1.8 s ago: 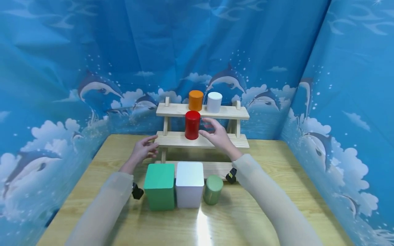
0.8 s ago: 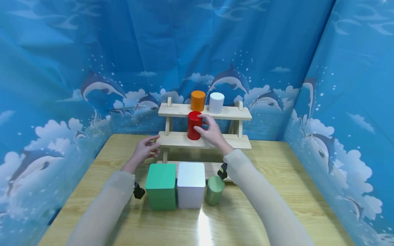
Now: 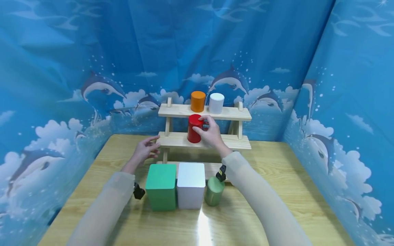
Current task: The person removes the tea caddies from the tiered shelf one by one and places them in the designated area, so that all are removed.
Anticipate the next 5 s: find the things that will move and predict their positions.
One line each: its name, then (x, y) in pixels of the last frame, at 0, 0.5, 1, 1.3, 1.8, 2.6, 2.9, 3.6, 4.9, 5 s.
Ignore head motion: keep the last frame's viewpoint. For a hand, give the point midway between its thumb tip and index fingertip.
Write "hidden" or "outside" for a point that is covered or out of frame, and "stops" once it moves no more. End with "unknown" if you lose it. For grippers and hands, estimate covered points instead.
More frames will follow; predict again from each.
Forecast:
red cylindrical tea caddy: (195, 128) (197, 130) (199, 131) (202, 134) (208, 141) (222, 147) (227, 151) (235, 169) (233, 190) (232, 191)
right hand: (196, 123) (198, 124) (200, 125) (204, 127) (211, 134) (226, 142) (232, 147) (240, 166) (237, 190) (237, 191)

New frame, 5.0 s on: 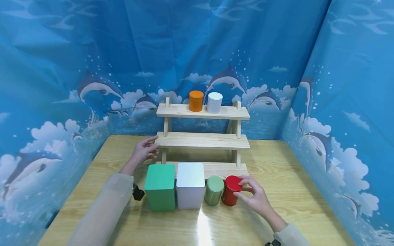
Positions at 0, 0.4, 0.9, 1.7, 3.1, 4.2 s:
right hand: (237, 190) (239, 190) (246, 182) (243, 163) (231, 136) (223, 104)

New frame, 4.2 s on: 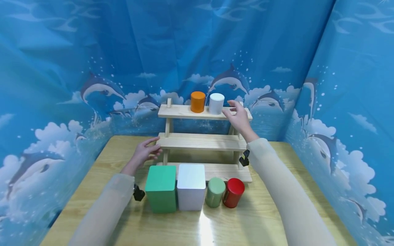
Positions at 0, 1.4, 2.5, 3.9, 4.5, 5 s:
white cylindrical tea caddy: (216, 103) (216, 104) (216, 107) (219, 129) (228, 139) (237, 144)
right hand: (225, 105) (216, 101) (217, 103) (223, 126) (233, 137) (242, 143)

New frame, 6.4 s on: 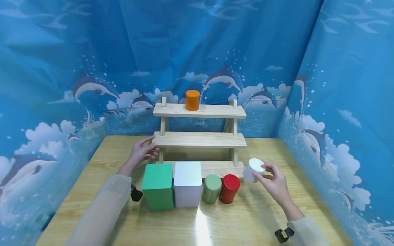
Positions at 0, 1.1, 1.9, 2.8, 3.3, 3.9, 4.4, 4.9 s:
white cylindrical tea caddy: (254, 171) (246, 189) stops
right hand: (258, 171) (249, 191) (251, 186) (248, 172) (242, 165) (232, 155) (223, 143) (215, 131)

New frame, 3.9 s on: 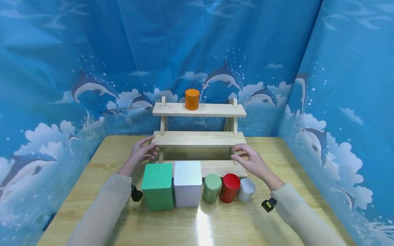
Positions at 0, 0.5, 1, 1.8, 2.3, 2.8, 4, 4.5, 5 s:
right hand: (232, 154) (223, 143) (214, 130) (207, 114) (202, 110) (200, 108) (190, 95) (191, 98) (193, 100)

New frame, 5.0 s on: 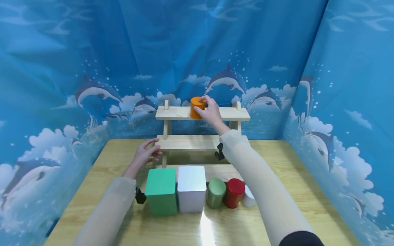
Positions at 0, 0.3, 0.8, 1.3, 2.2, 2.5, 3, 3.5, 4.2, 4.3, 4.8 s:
orange cylindrical tea caddy: (198, 108) (197, 110) (200, 115) (204, 120) (219, 133) (226, 139) (241, 151) (250, 159) (268, 173) (270, 174) (272, 182)
right hand: (196, 104) (196, 106) (199, 111) (205, 116) (221, 130) (229, 137) (244, 149) (254, 158) (273, 172) (274, 174) (276, 182)

